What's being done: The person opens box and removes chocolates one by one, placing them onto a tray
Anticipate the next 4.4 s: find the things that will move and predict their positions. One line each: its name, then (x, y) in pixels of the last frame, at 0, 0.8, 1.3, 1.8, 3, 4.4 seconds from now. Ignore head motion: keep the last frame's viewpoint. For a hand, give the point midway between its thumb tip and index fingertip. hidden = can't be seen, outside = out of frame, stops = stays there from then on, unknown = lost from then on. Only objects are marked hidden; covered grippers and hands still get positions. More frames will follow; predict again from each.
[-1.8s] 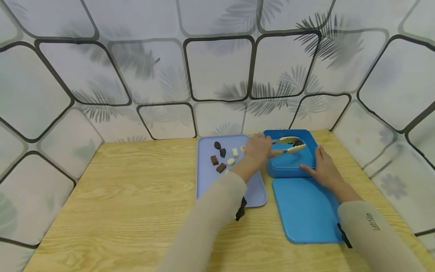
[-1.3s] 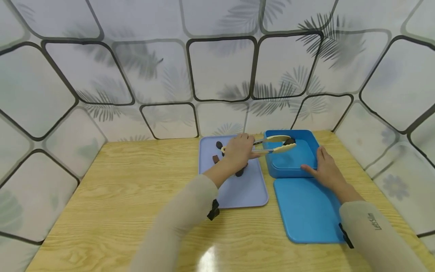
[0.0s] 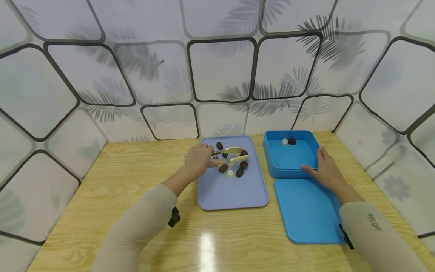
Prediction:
cream-tipped metal tongs: (220, 156) (223, 147) (247, 142) (267, 146) (280, 147) (268, 149)
white oval chocolate: (285, 141) (285, 141) (285, 141) (285, 141) (285, 141) (298, 145)
left hand: (214, 160) (217, 152) (244, 147) (262, 150) (272, 146) (261, 152)

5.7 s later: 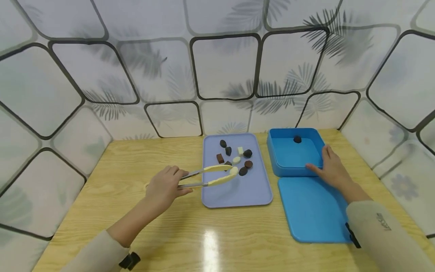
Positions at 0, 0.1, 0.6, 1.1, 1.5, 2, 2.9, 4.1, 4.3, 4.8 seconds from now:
cream-tipped metal tongs: (196, 179) (193, 180) (193, 185) (208, 174) (217, 163) (236, 153) (275, 142) (288, 151) stops
left hand: (190, 183) (186, 184) (188, 188) (201, 178) (210, 168) (229, 158) (267, 148) (286, 156) (286, 156) (281, 153)

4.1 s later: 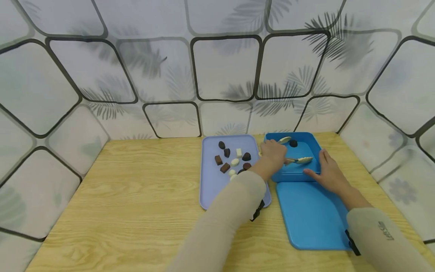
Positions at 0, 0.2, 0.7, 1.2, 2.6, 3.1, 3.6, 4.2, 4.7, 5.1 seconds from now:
cream-tipped metal tongs: (287, 153) (289, 152) (288, 151) (282, 144) (231, 156) (200, 170) (191, 187) (191, 191) (190, 190) (177, 184)
dark round chocolate: (293, 143) (293, 143) (299, 148) (298, 139) (262, 143) (230, 155) (222, 173) (222, 180) stops
left hand: (285, 159) (285, 158) (280, 156) (275, 149) (222, 160) (192, 177) (181, 193) (183, 195) (181, 194) (169, 192)

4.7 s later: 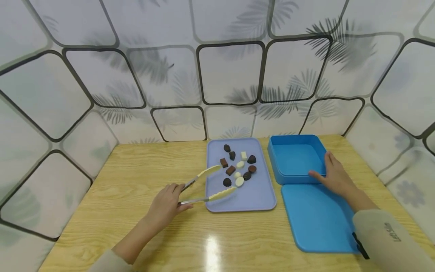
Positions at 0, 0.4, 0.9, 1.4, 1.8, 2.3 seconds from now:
cream-tipped metal tongs: (196, 191) (183, 186) (165, 180) (153, 180) (150, 181) hidden
left hand: (188, 195) (175, 193) (159, 189) (152, 192) (147, 192) unknown

